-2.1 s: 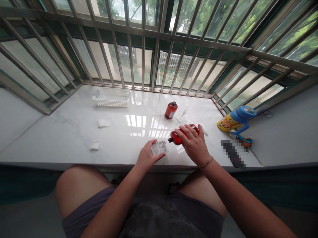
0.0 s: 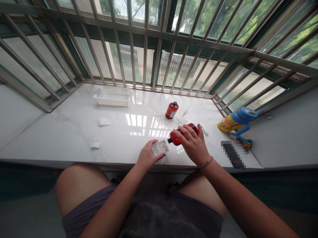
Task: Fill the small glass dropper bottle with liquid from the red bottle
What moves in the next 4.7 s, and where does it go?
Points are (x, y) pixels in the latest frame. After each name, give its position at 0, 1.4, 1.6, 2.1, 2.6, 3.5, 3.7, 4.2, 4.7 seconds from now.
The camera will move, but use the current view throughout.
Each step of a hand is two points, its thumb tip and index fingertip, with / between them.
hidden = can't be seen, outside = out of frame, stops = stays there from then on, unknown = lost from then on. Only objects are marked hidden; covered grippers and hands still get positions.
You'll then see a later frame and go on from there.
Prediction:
red bottle with label: (182, 134) (181, 133) (180, 133) (179, 133) (174, 141) (169, 159) (160, 159) (152, 148) (152, 148)
small square glass bottle: (160, 147) (160, 148) (159, 148) (160, 148) (159, 149) (140, 139) (138, 137) (134, 135) (137, 134)
left hand: (163, 154)/(158, 142) (163, 154)/(157, 142) (163, 154)/(157, 142) (163, 154)/(157, 142) (163, 155)/(157, 143) (144, 142)/(135, 134) (142, 140)/(133, 133) (138, 137)/(126, 129) (162, 154)/(153, 137)
right hand: (181, 138)/(174, 131) (179, 137)/(172, 132) (180, 137)/(171, 132) (178, 138)/(170, 133) (176, 143)/(173, 133) (161, 166)/(171, 149) (154, 166)/(163, 148) (149, 159)/(161, 140) (164, 146)/(164, 142)

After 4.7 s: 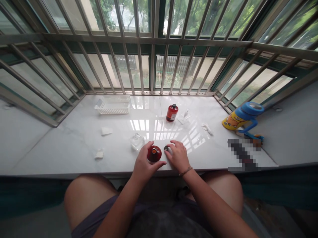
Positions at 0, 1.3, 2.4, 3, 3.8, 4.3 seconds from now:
red bottle with label: (154, 154) (160, 155) stops
small black bottle cap: (166, 149) (160, 152) stops
left hand: (164, 161)/(153, 143) (165, 158)/(163, 148) stops
right hand: (167, 150)/(167, 147) (164, 155)/(157, 151) (165, 159)/(168, 150) (164, 156)/(164, 149) (161, 155)/(163, 151) (160, 154)/(163, 152)

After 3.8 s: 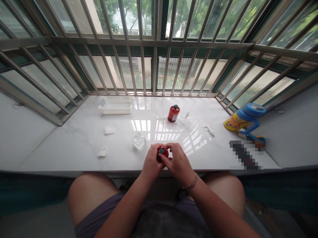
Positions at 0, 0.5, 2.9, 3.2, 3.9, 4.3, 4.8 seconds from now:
red bottle with label: (162, 154) (163, 154) (192, 128) stops
small square glass bottle: (139, 141) (139, 141) (139, 141) (139, 141) (139, 141) (142, 143) (162, 163)
small black bottle cap: (161, 151) (162, 151) (196, 121) stops
white dropper cap with pipette: (211, 132) (211, 132) (210, 130) (209, 130) (212, 143) (197, 154) (180, 163)
right hand: (163, 154)/(165, 150) (162, 153)/(165, 151) (210, 131)/(215, 128) (210, 132)/(215, 128) (211, 146)/(215, 144) (196, 157)/(197, 152) (182, 170)/(177, 162)

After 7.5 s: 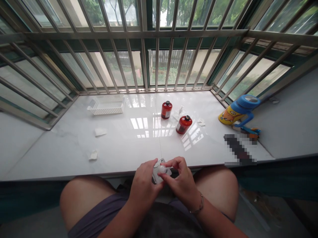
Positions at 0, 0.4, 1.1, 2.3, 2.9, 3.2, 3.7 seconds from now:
small square glass bottle: (160, 173) (167, 157) (172, 122) (168, 127) stops
white dropper cap with pipette: (162, 170) (169, 153) (174, 118) (169, 123) stops
red bottle with label: (166, 110) (166, 110) (166, 110) (145, 108) (113, 125) (114, 130) (115, 130)
small glass bottle with white dropper: (178, 115) (178, 115) (178, 115) (177, 111) (153, 121) (148, 127) (147, 128)
left hand: (159, 176)/(158, 161) (166, 162)/(166, 147) (174, 127)/(169, 117) (148, 107)/(142, 101) (114, 125)/(107, 119) (116, 129)/(107, 122) (91, 134)/(89, 136)
right hand: (161, 172)/(170, 167) (167, 158)/(177, 145) (186, 122)/(193, 110) (179, 104)/(178, 103) (154, 111)/(153, 110) (148, 121)/(146, 120) (169, 162)/(168, 161)

